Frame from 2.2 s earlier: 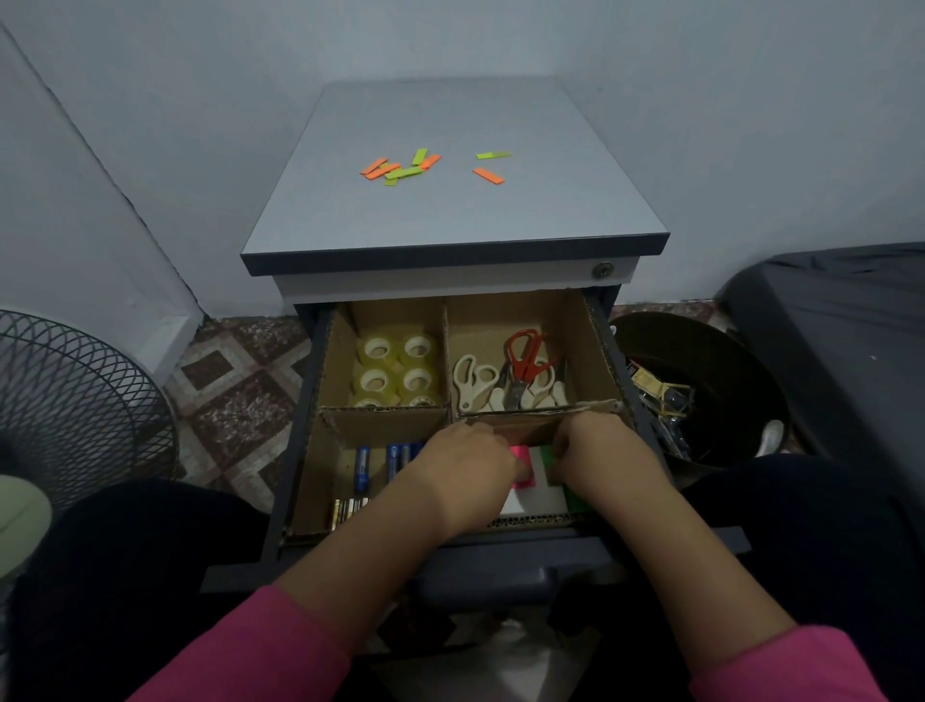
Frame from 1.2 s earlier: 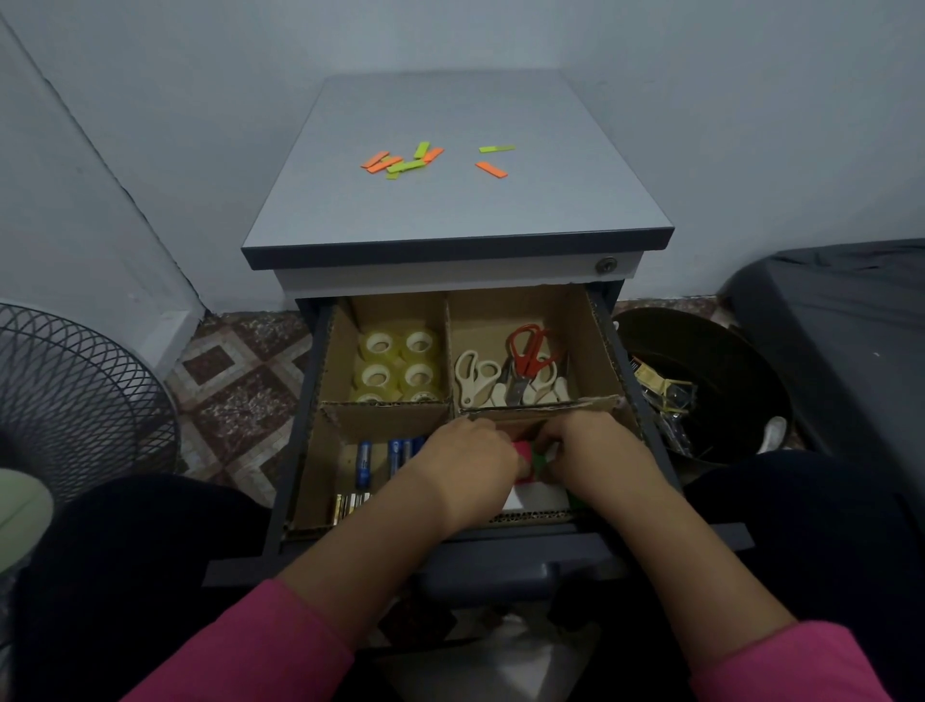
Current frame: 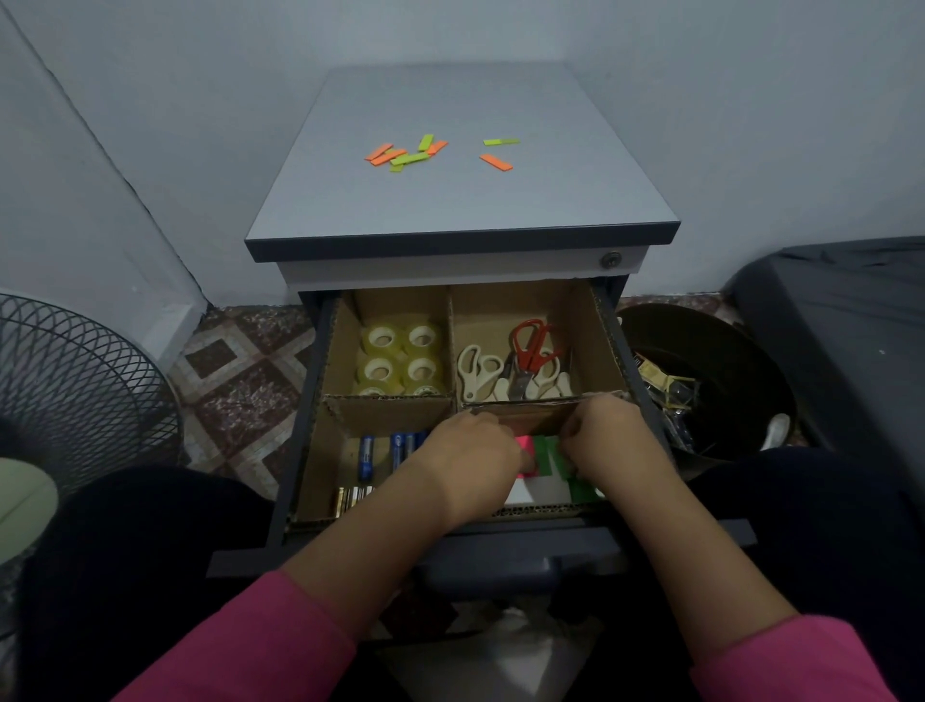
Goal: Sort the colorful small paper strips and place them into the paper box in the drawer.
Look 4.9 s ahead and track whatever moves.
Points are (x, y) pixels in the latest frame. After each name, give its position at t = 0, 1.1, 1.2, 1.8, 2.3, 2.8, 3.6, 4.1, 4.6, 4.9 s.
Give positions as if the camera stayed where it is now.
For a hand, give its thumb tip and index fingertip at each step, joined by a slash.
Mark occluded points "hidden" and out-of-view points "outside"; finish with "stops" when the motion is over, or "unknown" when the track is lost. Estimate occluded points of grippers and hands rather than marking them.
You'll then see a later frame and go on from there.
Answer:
left hand: (501, 448)/(541, 441) (507, 447)/(545, 441) (508, 447)/(544, 441) (507, 448)/(551, 437) (506, 447)/(558, 438) (509, 448)/(552, 443) (506, 450)/(533, 446) (506, 452)/(529, 447) (503, 453)/(528, 447) (518, 412)/(543, 408)
right hand: (575, 440)/(572, 453) (566, 446)/(562, 449) (566, 446)/(560, 447) (586, 446)/(584, 447) (578, 433)/(570, 444) (572, 449)/(555, 440) (555, 454)/(532, 432) (546, 456)/(523, 433) (551, 454)/(526, 433) (584, 448)/(581, 451)

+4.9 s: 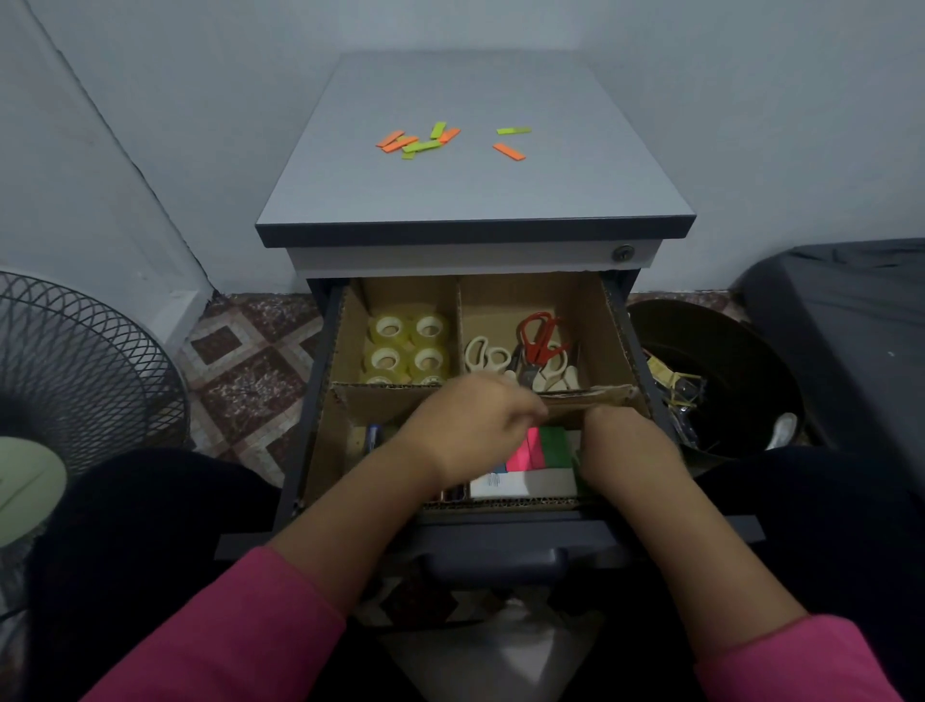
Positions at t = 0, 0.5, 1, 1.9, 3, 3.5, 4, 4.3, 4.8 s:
green paper strip: hidden (581, 478) (581, 474) (530, 459) hidden (475, 486) stops
left hand: (527, 404)/(551, 401) (474, 346)/(497, 339) (478, 346)/(500, 342) stops
right hand: (590, 442)/(588, 445) (593, 443)/(588, 441) (597, 438)/(588, 438) (534, 437)/(525, 450) (488, 453)/(488, 456) (579, 451)/(581, 450) (594, 441)/(590, 445) (596, 442)/(593, 440) (593, 455)/(590, 450)

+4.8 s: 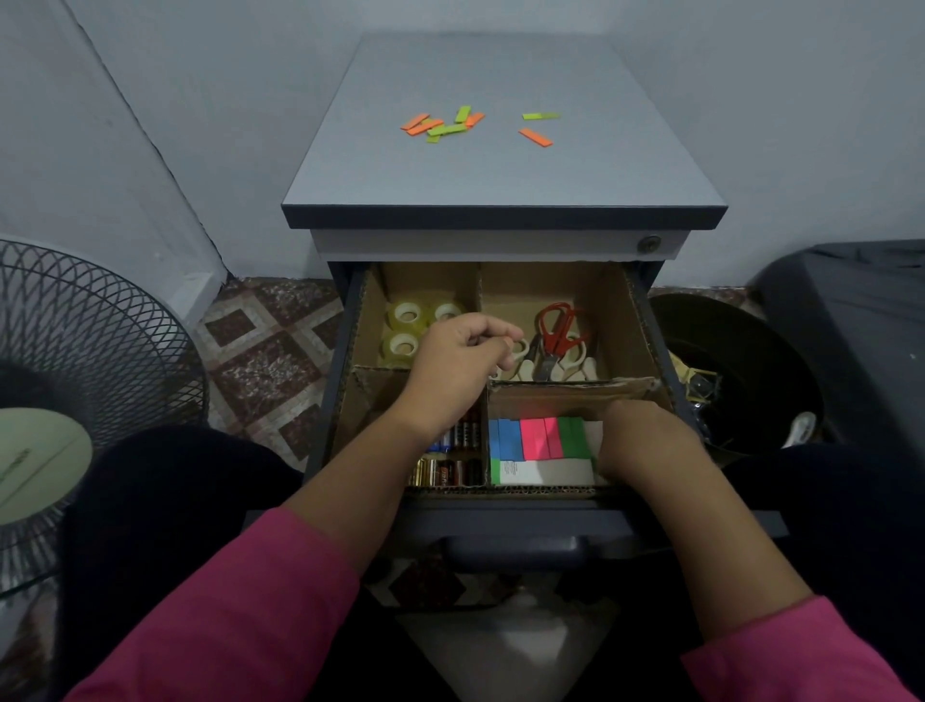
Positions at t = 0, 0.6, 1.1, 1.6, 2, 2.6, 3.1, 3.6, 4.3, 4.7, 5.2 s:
green paper strip: (597, 469) (536, 456) (506, 468) (502, 462) (500, 463) (501, 469) (505, 471) stops
orange paper strip: (536, 138) (536, 138) (536, 138) (536, 138) (536, 138) (536, 138) (536, 138) (536, 138) (536, 138) (534, 131) (509, 144)
orange paper strip: (416, 120) (416, 120) (416, 120) (416, 120) (416, 120) (416, 120) (416, 120) (416, 120) (416, 120) (416, 120) (430, 105)
left hand: (502, 337)/(522, 334) (505, 338)/(524, 335) (506, 338)/(524, 335) (502, 340)/(522, 337) (503, 341)/(524, 336) (503, 340)/(524, 337) (505, 339)/(526, 335) (520, 341)/(537, 335) (447, 161)/(465, 150) (396, 121)/(401, 85) (422, 107)/(419, 120)
right hand: (612, 446)/(608, 441) (547, 458)/(536, 451) (517, 456)/(513, 447) (519, 453)/(510, 447) (515, 450)/(507, 451) (511, 463)/(493, 453) (506, 450)/(500, 453) (512, 391)/(512, 400) (553, 159)/(556, 150) (540, 131)/(545, 134) (530, 129)/(519, 136)

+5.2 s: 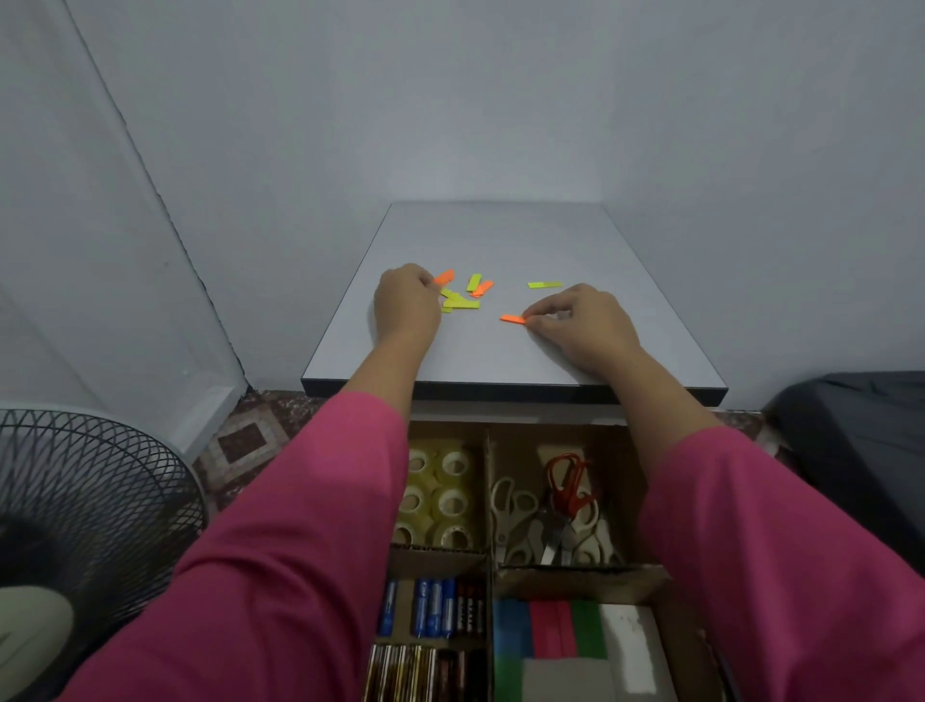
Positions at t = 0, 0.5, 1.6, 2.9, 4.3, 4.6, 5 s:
orange paper strip: (515, 318) (521, 323) (524, 323) (520, 322) (528, 346) (567, 480) (636, 657)
orange paper strip: (444, 278) (490, 317) (490, 317) (490, 317) (513, 346) (534, 468) (567, 602)
orange paper strip: hidden hidden hidden (493, 292) (516, 339) (551, 453) (583, 597)
orange paper strip: (481, 288) (481, 288) (486, 289) (494, 296) (519, 340) (553, 445) (584, 584)
left hand: (436, 281)/(434, 290) (459, 283)/(471, 285) (466, 271)/(461, 285) (474, 289)/(483, 287) (498, 341)/(504, 347) (541, 457)/(544, 456) (566, 597)/(571, 592)
right hand: (534, 308)/(524, 310) (541, 310)/(526, 315) (543, 311)/(532, 320) (531, 317)/(526, 321) (536, 341)/(532, 344) (569, 467)/(573, 477) (644, 635)/(636, 617)

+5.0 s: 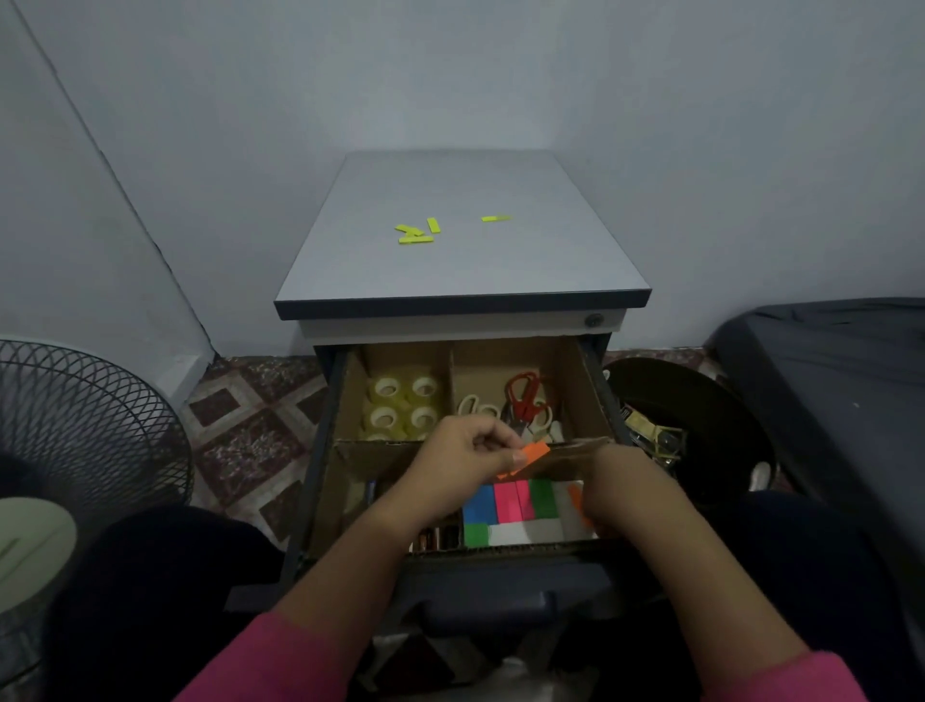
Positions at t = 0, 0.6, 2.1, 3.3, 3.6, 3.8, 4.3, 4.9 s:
orange paper strip: (577, 499) (574, 518) (570, 516) (495, 525) (494, 526) stops
orange paper strip: (520, 462) (548, 483) hidden hidden hidden hidden hidden hidden
orange paper strip: (532, 453) (549, 481) hidden hidden hidden hidden hidden hidden
orange paper strip: (535, 450) (552, 485) (581, 531) stops
left hand: (520, 460)/(522, 452) (537, 476)/(546, 475) (504, 489)/(522, 485) (488, 448)/(501, 438) (487, 448)/(502, 438) (488, 447)/(501, 439) (487, 450)/(500, 441) (482, 505)/(478, 521)
right hand: (586, 493)/(581, 485) (603, 490)/(601, 481) (582, 482)/(578, 486) (499, 516)/(493, 501) (496, 525)/(495, 504) (498, 518)/(494, 510) (497, 522)/(488, 515) (492, 520)/(485, 501)

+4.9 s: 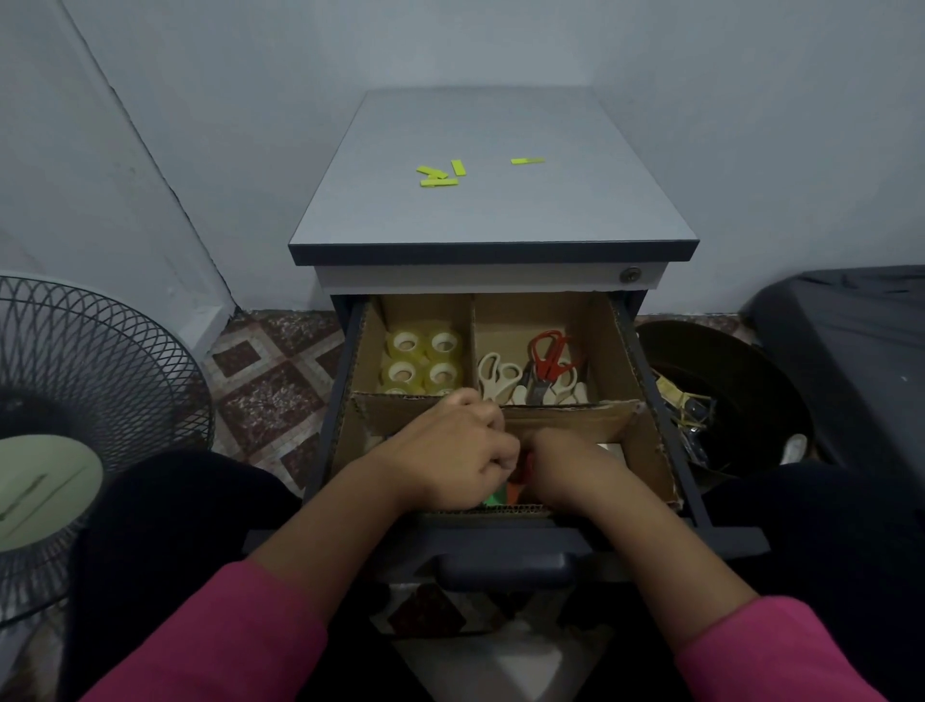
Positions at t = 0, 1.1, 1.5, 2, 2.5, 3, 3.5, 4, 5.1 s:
orange paper strip: hidden (590, 484) (590, 483) (524, 490) stops
orange paper strip: hidden hidden hidden hidden hidden hidden (590, 480) (592, 481) (534, 485)
left hand: (502, 464)/(497, 480) (522, 457)/(521, 469) (524, 456)/(522, 467) (516, 465)/(514, 480) (516, 465)/(515, 479) (516, 466)/(513, 478) (513, 448)/(509, 460) (513, 446)/(508, 461) (514, 457)/(523, 472)
right hand: (511, 479)/(504, 460) (604, 447)/(595, 449) (601, 456)/(593, 448) (522, 467)/(525, 473) (510, 477)/(513, 463) (510, 474)/(512, 460) (600, 448)/(594, 449) (602, 444)/(601, 447) (547, 472)/(545, 480)

